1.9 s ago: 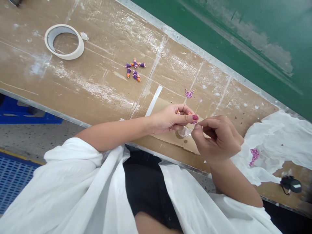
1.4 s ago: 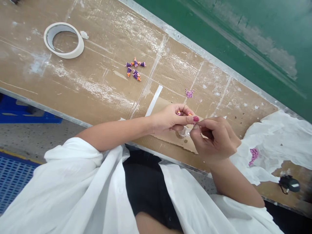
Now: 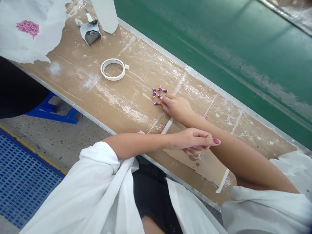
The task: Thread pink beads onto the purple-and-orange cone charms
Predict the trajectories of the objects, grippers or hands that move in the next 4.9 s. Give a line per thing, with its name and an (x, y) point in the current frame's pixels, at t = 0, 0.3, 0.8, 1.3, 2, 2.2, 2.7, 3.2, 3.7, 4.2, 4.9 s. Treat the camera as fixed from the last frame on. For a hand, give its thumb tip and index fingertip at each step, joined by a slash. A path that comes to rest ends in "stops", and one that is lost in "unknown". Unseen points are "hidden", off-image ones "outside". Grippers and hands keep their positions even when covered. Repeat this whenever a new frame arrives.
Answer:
bunch of purple-and-orange cone charms: hidden hidden hidden hidden (192, 131) (193, 132) (195, 134) (197, 136) (198, 138) (195, 133) (197, 137)
purple-and-orange cone charm: (157, 103) (156, 104) (206, 112) (210, 137) (208, 133) (209, 131) (214, 136) (215, 139) (218, 144) (212, 136) (215, 143)
left hand: (234, 148)/(199, 144) (234, 150)/(201, 146) (210, 130)/(204, 134) (221, 143)/(203, 142) (217, 142)/(203, 137) (219, 139)/(203, 135) (227, 144)/(208, 141) (222, 147)/(210, 143) (226, 154)/(211, 147) (227, 145)/(208, 138) (224, 145)/(209, 142)
right hand: (163, 103)/(161, 103) (160, 105)/(158, 103) (203, 113)/(206, 114) (213, 136)/(211, 133) (211, 123)/(207, 125) (216, 125)/(213, 127) (214, 140)/(213, 140) (213, 145)/(215, 148) (219, 149)/(220, 154) (209, 158)/(210, 162) (219, 146)/(221, 152)

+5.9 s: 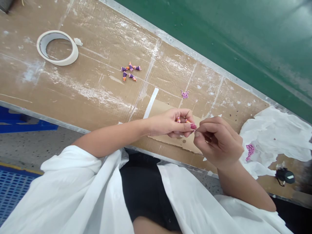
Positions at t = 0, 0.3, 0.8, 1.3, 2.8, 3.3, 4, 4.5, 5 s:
bunch of purple-and-orange cone charms: (179, 120) (179, 120) (180, 122) (180, 123) (174, 113) (173, 110) (172, 107) (173, 112) (176, 113)
purple-and-orange cone charm: (137, 68) (137, 68) (137, 68) (137, 68) (191, 117) (183, 110) (181, 113) (186, 117) (190, 117)
left hand: (211, 132)/(190, 126) (212, 134)/(190, 127) (214, 133)/(190, 128) (212, 138)/(195, 130) (202, 114)/(187, 115) (185, 107)/(183, 110) (185, 108)/(182, 110) (200, 115)/(188, 116) (203, 120)/(190, 119)
right hand: (198, 128)/(198, 135) (199, 130)/(200, 137) (197, 131)/(199, 139) (198, 135)/(203, 138) (189, 119)/(191, 121) (189, 99)/(185, 100) (192, 101)/(188, 103) (193, 115)/(192, 116) (195, 119)/(195, 120)

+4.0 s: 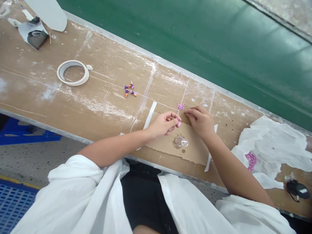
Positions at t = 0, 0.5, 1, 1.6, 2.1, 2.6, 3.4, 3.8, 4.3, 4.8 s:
bunch of purple-and-orange cone charms: (169, 119) (170, 124) (172, 125) (176, 129) (171, 123) (172, 126) (174, 128) (174, 129) (173, 127) (173, 134)
purple-and-orange cone charm: (178, 124) (182, 128) (184, 128) (185, 131) (180, 128) (183, 130) (182, 134) (182, 135) (187, 133) hidden
left hand: (181, 120)/(178, 121) (194, 127)/(184, 127) (196, 131)/(186, 130) (188, 133)/(185, 136) (185, 125)/(180, 126) (190, 128)/(183, 129) (198, 132)/(183, 132) (198, 132)/(182, 132) (197, 130)/(184, 129) (190, 117)/(180, 135)
right hand: (188, 112)/(185, 114) (188, 126)/(187, 127) (190, 130)/(190, 131) (189, 132)/(192, 137) (190, 142)/(191, 147) (196, 134)/(196, 139) (191, 133)/(192, 139) (190, 134)/(190, 141) (194, 123)/(195, 125) (133, 95)/(135, 93)

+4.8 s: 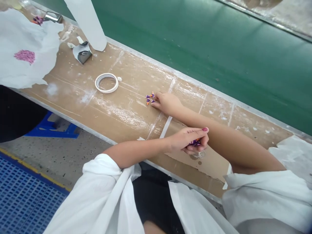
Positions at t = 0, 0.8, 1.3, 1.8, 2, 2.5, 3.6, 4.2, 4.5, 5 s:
bunch of purple-and-orange cone charms: (195, 143) (194, 137) (193, 134) (191, 134) (191, 133) (192, 136) (195, 138) (197, 140) (198, 140) (196, 134)
purple-and-orange cone charm: (153, 101) (214, 130) (214, 139) (207, 137) (206, 136) (210, 140) (211, 144) (211, 147) (212, 145) (212, 138)
left hand: (214, 129)/(203, 145) (209, 124)/(199, 134) (220, 137)/(206, 138) (211, 136)/(202, 136) (207, 134)/(201, 135) (220, 140)/(207, 140) (216, 147)/(208, 148) (219, 147)/(207, 150) (215, 146)/(206, 149) (222, 142)/(206, 139)
right hand: (153, 104)/(155, 102) (204, 130)/(207, 129) (206, 141)/(209, 137) (207, 123)/(205, 124) (205, 122)/(203, 124) (216, 134)/(217, 135) (212, 146)/(214, 148) (212, 146)/(214, 151) (212, 145)/(216, 150) (214, 153)/(215, 157)

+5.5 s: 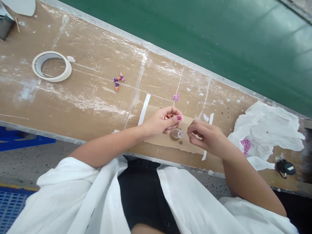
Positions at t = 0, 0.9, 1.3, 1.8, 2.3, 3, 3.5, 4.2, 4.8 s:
bunch of purple-and-orange cone charms: (169, 116) (171, 122) (172, 124) (172, 123) (175, 126) (173, 125) (172, 123) (171, 121) (172, 123)
purple-and-orange cone charm: (179, 119) (182, 127) (182, 130) (186, 128) (186, 129) (186, 130) (186, 127) (184, 124) (186, 128)
left hand: (192, 118)/(180, 119) (198, 128)/(180, 127) (196, 130)/(181, 130) (200, 128)/(182, 128) (192, 132)/(185, 132) (201, 129)/(186, 129) (198, 126)/(186, 126) (197, 124)/(182, 123) (196, 128)/(184, 127)
right hand: (190, 133)/(190, 138) (186, 129)/(187, 134) (186, 130)/(187, 135) (193, 128)/(196, 136) (191, 128)/(192, 136) (189, 127)/(193, 134) (196, 127)/(200, 133) (193, 131)/(193, 136) (191, 127)/(192, 135)

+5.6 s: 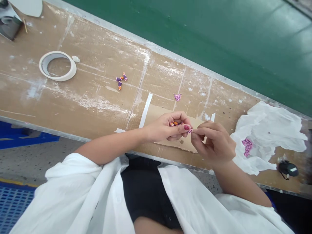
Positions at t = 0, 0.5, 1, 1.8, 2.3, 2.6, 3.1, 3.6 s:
bunch of purple-and-orange cone charms: (174, 124) (174, 113) (173, 102) hidden hidden (156, 81) stops
purple-and-orange cone charm: (125, 77) (125, 77) (125, 77) (125, 77) (125, 77) (125, 77) (145, 81) (166, 85)
left hand: (198, 128)/(187, 128) (190, 108)/(171, 116) (176, 96)/(173, 98) (158, 69)/(152, 79) (162, 72)/(158, 80) (154, 78)/(155, 74) (126, 75)/(123, 78) (170, 82)/(161, 84)
right hand: (192, 131)/(195, 135) (220, 108)/(217, 110) (232, 114)/(225, 114) (228, 121)/(224, 134) (231, 121)/(222, 134) (232, 122)/(224, 135) (205, 116)/(199, 117) (181, 102)/(176, 102)

